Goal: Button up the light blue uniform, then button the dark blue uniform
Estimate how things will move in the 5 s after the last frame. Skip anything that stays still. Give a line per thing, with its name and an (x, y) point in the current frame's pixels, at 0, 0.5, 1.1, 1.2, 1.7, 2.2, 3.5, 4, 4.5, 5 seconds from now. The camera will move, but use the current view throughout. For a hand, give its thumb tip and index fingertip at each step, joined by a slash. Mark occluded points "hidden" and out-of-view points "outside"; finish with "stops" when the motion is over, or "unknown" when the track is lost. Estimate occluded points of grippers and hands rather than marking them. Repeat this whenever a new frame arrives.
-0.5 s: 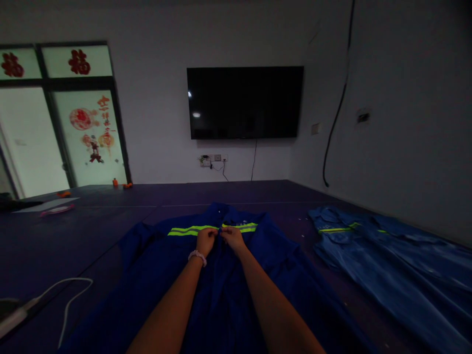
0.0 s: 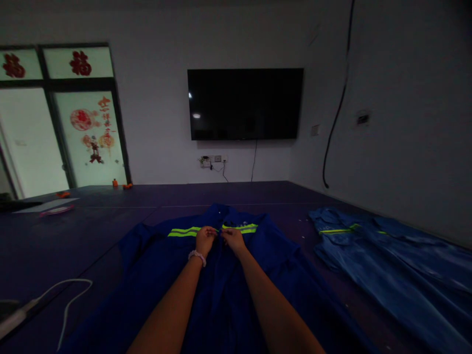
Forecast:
dark blue uniform shirt with neon stripes: (220, 281) (220, 281) (220, 283) (220, 282) (220, 282) (219, 283) (218, 295) stops
left hand: (213, 237)/(216, 231) (216, 234)/(216, 231) (218, 234)/(217, 229) (217, 234)/(217, 229) (214, 235)/(215, 228) (215, 237)/(216, 230) (212, 265)/(217, 252) stops
right hand: (221, 234)/(219, 234) (220, 232)/(220, 234) (218, 235)/(220, 237) (218, 235)/(219, 238) (218, 236)/(218, 238) (222, 236)/(220, 240) (215, 262)/(221, 271) (215, 267)/(219, 269) (221, 268)/(220, 268) (222, 263)/(218, 263)

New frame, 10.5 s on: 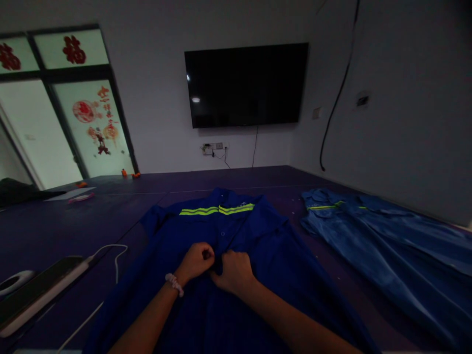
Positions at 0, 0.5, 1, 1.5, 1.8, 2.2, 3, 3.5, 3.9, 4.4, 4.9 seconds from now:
dark blue uniform shirt with neon stripes: (221, 248) (220, 247) (221, 246) (221, 246) (220, 246) (221, 245) (220, 246) (220, 246) (221, 247) (220, 257) (222, 259)
left hand: (212, 259)/(214, 261) (216, 264)/(218, 265) (221, 257)/(219, 259) (218, 254)/(220, 256) (218, 258)/(222, 261) (222, 256)/(222, 260) (217, 257)/(212, 265) (218, 256)/(217, 263) (220, 257)/(220, 264) (207, 290)/(211, 291) (219, 302)/(228, 275)
right hand: (210, 271)/(223, 267) (229, 265)/(227, 267) (225, 257)/(223, 260) (226, 257)/(221, 259) (224, 262)/(223, 261) (224, 262)/(223, 262) (223, 262)/(222, 264) (223, 259)/(223, 262) (225, 258)/(228, 263) (216, 289)/(223, 295) (222, 291)/(225, 285)

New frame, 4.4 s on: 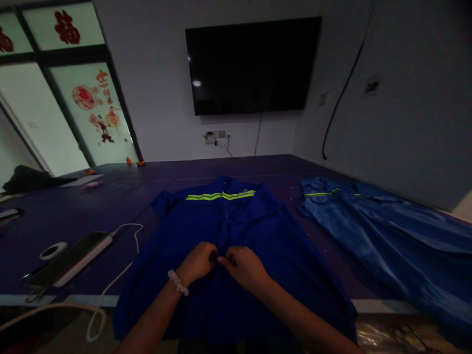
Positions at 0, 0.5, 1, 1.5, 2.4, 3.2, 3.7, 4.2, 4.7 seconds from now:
left hand: (214, 259)/(218, 260) (224, 268)/(231, 248) (243, 306)/(242, 279) (217, 278)/(224, 281) (223, 269)/(227, 271) (221, 269)/(227, 267) (221, 286)/(219, 285) outside/(232, 336) (219, 341)/(226, 322)
right hand: (221, 258)/(227, 263) (227, 260)/(229, 256) (244, 284)/(235, 251) (242, 271)/(245, 282) (229, 270)/(229, 276) (228, 275)/(226, 280) (238, 267)/(238, 270) (253, 350)/(235, 329) (255, 338)/(252, 332)

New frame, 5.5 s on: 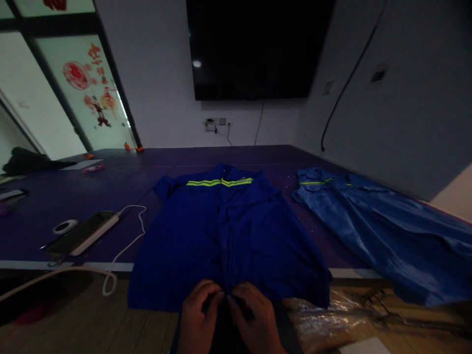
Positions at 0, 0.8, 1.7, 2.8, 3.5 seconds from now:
left hand: (221, 291)/(223, 296) (223, 296)/(226, 295) (223, 285)/(220, 283) (223, 296)/(222, 286) (189, 181)/(186, 176)
right hand: (233, 301)/(227, 300) (233, 293)/(226, 298) (228, 293)/(222, 295) (229, 293)/(229, 303) (265, 187)/(265, 186)

